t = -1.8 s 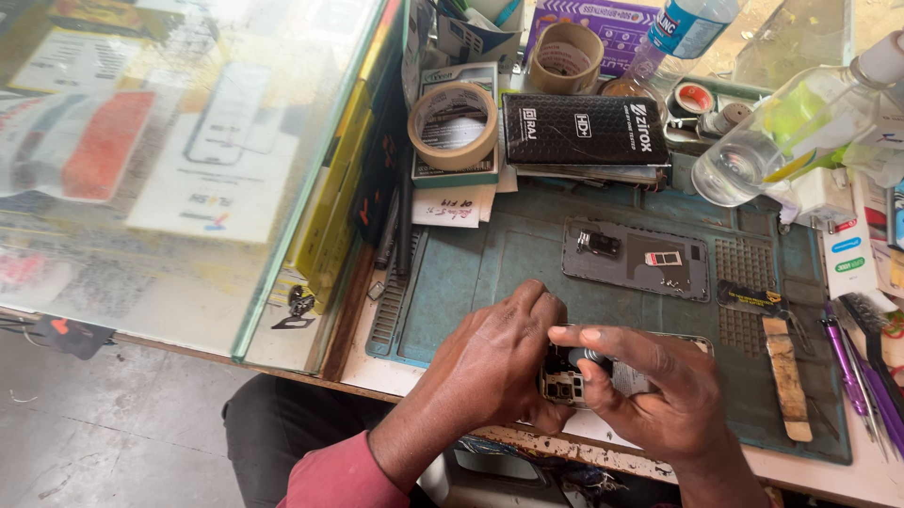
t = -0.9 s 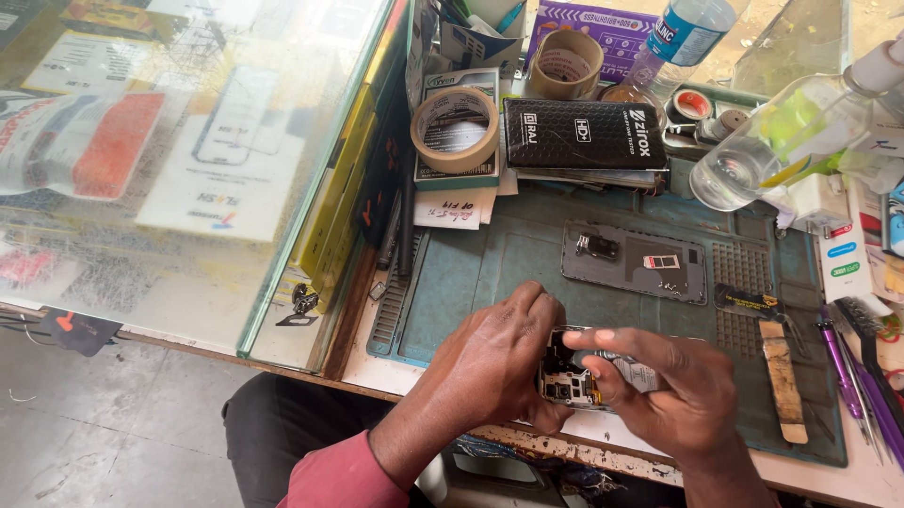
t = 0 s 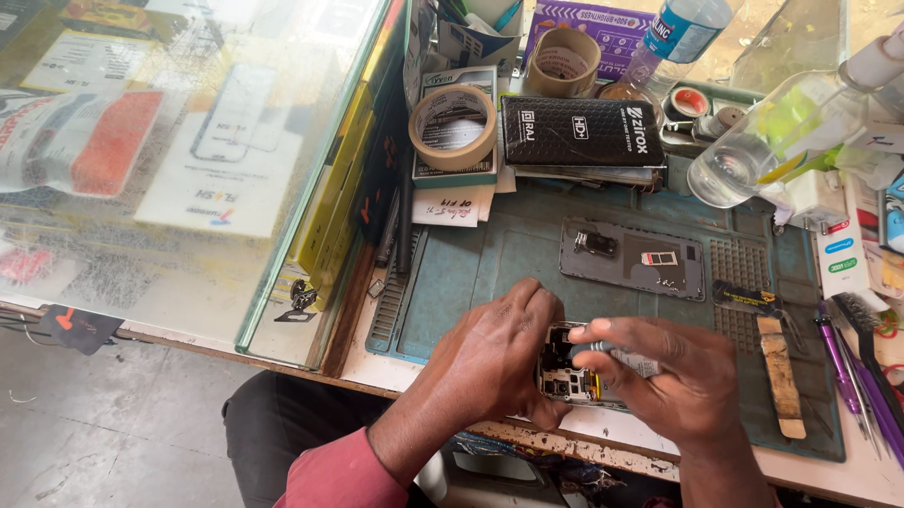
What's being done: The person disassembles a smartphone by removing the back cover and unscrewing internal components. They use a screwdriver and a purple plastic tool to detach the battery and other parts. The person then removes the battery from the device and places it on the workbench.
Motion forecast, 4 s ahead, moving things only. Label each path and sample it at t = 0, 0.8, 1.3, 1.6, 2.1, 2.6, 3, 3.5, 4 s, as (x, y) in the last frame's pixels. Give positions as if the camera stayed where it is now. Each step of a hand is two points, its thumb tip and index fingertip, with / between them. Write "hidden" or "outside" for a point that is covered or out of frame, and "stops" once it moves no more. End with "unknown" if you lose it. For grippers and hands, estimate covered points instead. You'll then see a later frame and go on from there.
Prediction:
grey precision screwdriver: (616, 356) (588, 356) stops
right hand: (585, 363)/(602, 320) (585, 372)/(595, 337) (581, 371)/(591, 335) (586, 361)/(602, 321) (577, 379)/(597, 329) (587, 362)/(598, 322) (580, 376)/(603, 328) (590, 360)/(604, 319) (585, 366)/(596, 324)

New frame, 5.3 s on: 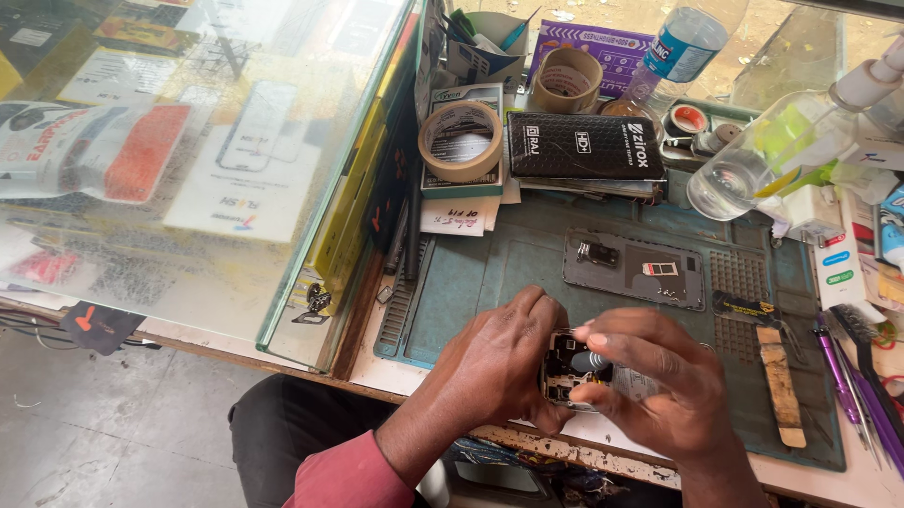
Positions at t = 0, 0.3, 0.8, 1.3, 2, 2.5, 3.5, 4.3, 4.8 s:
grey precision screwdriver: (590, 363) (586, 362) (590, 364) (599, 356) (656, 353) (759, 290) (700, 249) (699, 245) (738, 245)
opened smartphone body: (603, 374) (603, 374) (603, 379) (606, 374) (614, 380) (628, 384) (635, 381) stops
phone inner mid-frame: (568, 373) (568, 374) (569, 378) (573, 374) (594, 376) (618, 381) (626, 378) stops
phone battery with yellow edge: (634, 382) (630, 383) (634, 386) (637, 380) (632, 385) (648, 386) (653, 384) stops
right hand: (580, 395)/(597, 339) (585, 376)/(592, 341) (587, 384)/(598, 346) (597, 372)/(614, 325) (647, 367)/(698, 313) (731, 303)/(763, 264) (681, 260)/(705, 234) (680, 247)/(701, 230) (715, 245)/(743, 227)

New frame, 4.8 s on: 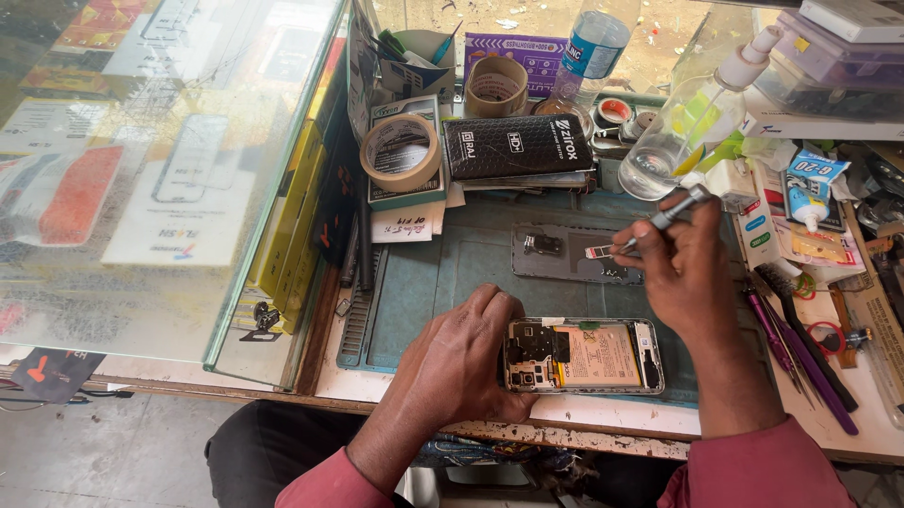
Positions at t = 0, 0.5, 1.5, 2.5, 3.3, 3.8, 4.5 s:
grey precision screwdriver: (661, 220) (648, 267) (558, 304) (559, 305) (565, 308) (614, 278) (612, 271)
phone inner mid-frame: (573, 354) (575, 356) (567, 360) (576, 359) (582, 358) (620, 337) (620, 334)
right hand: (641, 223)/(664, 204) (626, 274)/(617, 277) (532, 328)/(549, 313) (539, 326)/(532, 319) (544, 333)/(547, 319) (593, 301)/(587, 294) (591, 295)/(589, 291)

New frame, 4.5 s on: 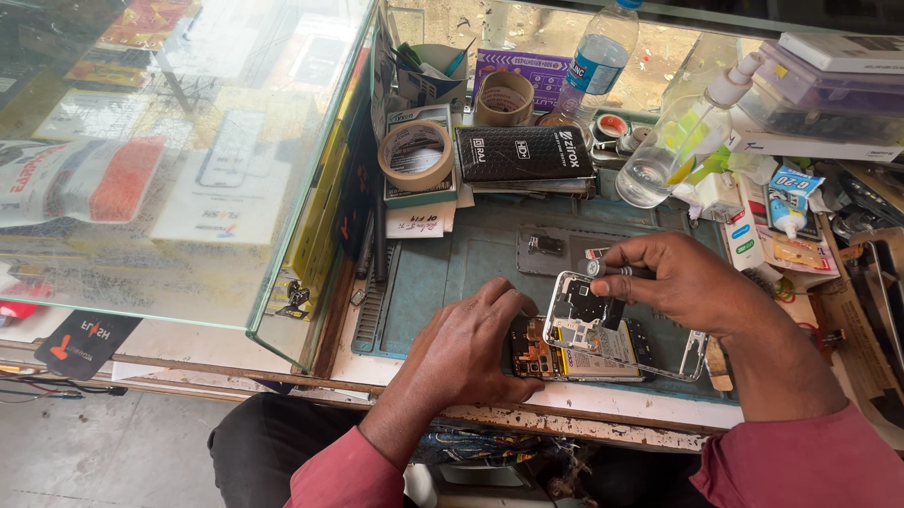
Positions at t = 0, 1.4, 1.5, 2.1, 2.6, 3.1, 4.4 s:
grey precision screwdriver: (616, 270) (564, 270) (559, 270) (633, 328) (642, 357) (652, 361) (782, 326)
opened smartphone body: (579, 351) (577, 351) (577, 351) (578, 350) (583, 352) (584, 347) (541, 302)
phone inner mid-frame: (623, 327) (559, 237) (557, 235) (574, 251) stops
phone battery with yellow edge: (599, 356) (595, 351) (596, 350) (595, 351) (599, 350) (602, 348) (557, 316)
left hand: (534, 390)/(524, 318) (552, 382)/(525, 304) (551, 380)/(524, 304) (510, 316)/(512, 289) (520, 327)/(515, 312) (541, 392)/(535, 292) (532, 304)/(531, 278)
right hand: (596, 291)/(593, 288) (562, 277)/(570, 256) (558, 276)/(563, 255) (616, 343)/(599, 292) (608, 397)/(591, 299) (613, 395)/(600, 294) (755, 339)/(776, 304)

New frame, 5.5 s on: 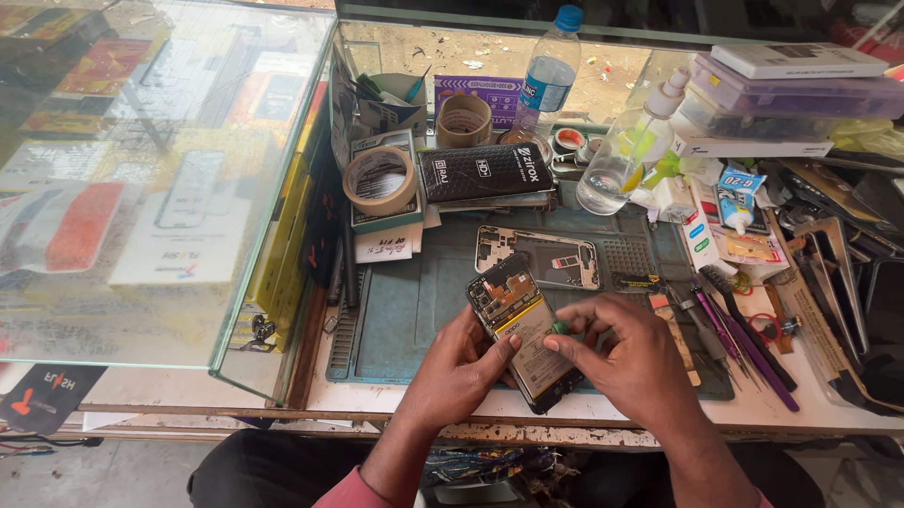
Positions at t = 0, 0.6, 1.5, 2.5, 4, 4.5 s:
opened smartphone body: (525, 332) (508, 343) (515, 355) (521, 347) (558, 321) (579, 315)
phone battery with yellow edge: (535, 347) (521, 358) (526, 371) (531, 366) (560, 364) hidden
left hand: (518, 337)/(517, 303) (530, 347)/(529, 293) (534, 360)/(534, 343) (510, 319)/(544, 316) (577, 303)/(594, 290) (593, 344)/(621, 297)
right hand: (552, 342)/(563, 317) (541, 338)/(549, 323) (525, 328)/(531, 311) (547, 353)/(563, 364) (581, 342)/(579, 331) (577, 344)/(577, 339)

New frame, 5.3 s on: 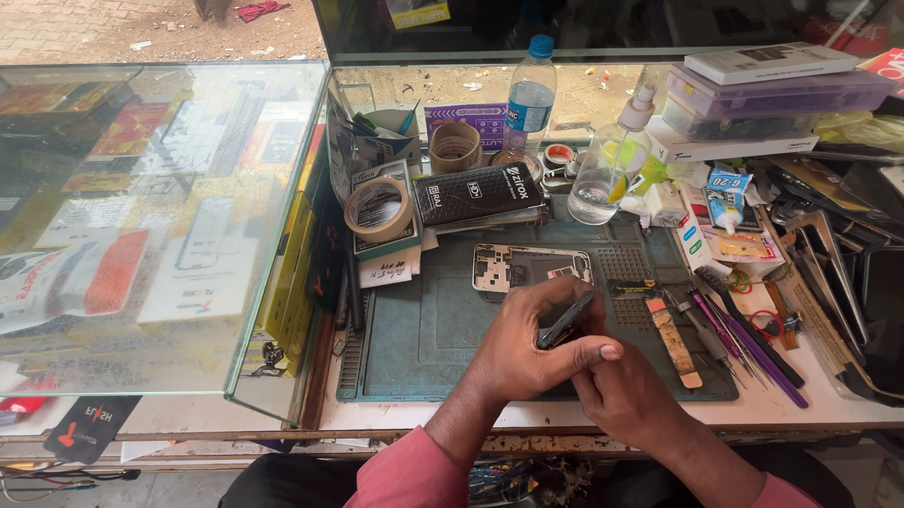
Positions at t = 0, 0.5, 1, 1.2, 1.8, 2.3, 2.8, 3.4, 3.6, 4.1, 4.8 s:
opened smartphone body: (568, 322) (564, 322) (551, 317) (552, 315) (512, 326) (526, 344) (514, 352) (505, 356) (505, 356) (505, 356) hidden
phone battery with yellow edge: hidden hidden hidden hidden (588, 378) (659, 373) (628, 371) (608, 380) (612, 381) (600, 382) outside
left hand: (618, 354)/(589, 323) (611, 350)/(591, 324) (595, 341)/(586, 318) (592, 336)/(586, 317) (519, 275)/(553, 272) (448, 300)/(499, 275) (509, 352)/(466, 332) (612, 411)/(571, 406) (600, 409)/(585, 407) (590, 403)/(584, 410) (501, 370)/(480, 349)
right hand: (576, 367)/(585, 365) (575, 369)/(582, 363) (574, 371)/(574, 359) (577, 371)/(574, 359) (624, 387)/(613, 394) (661, 372)/(677, 331) (645, 366)/(629, 357) (636, 371)/(619, 359) (640, 376)/(622, 364) (628, 368)/(605, 362) (84, 322)/outside

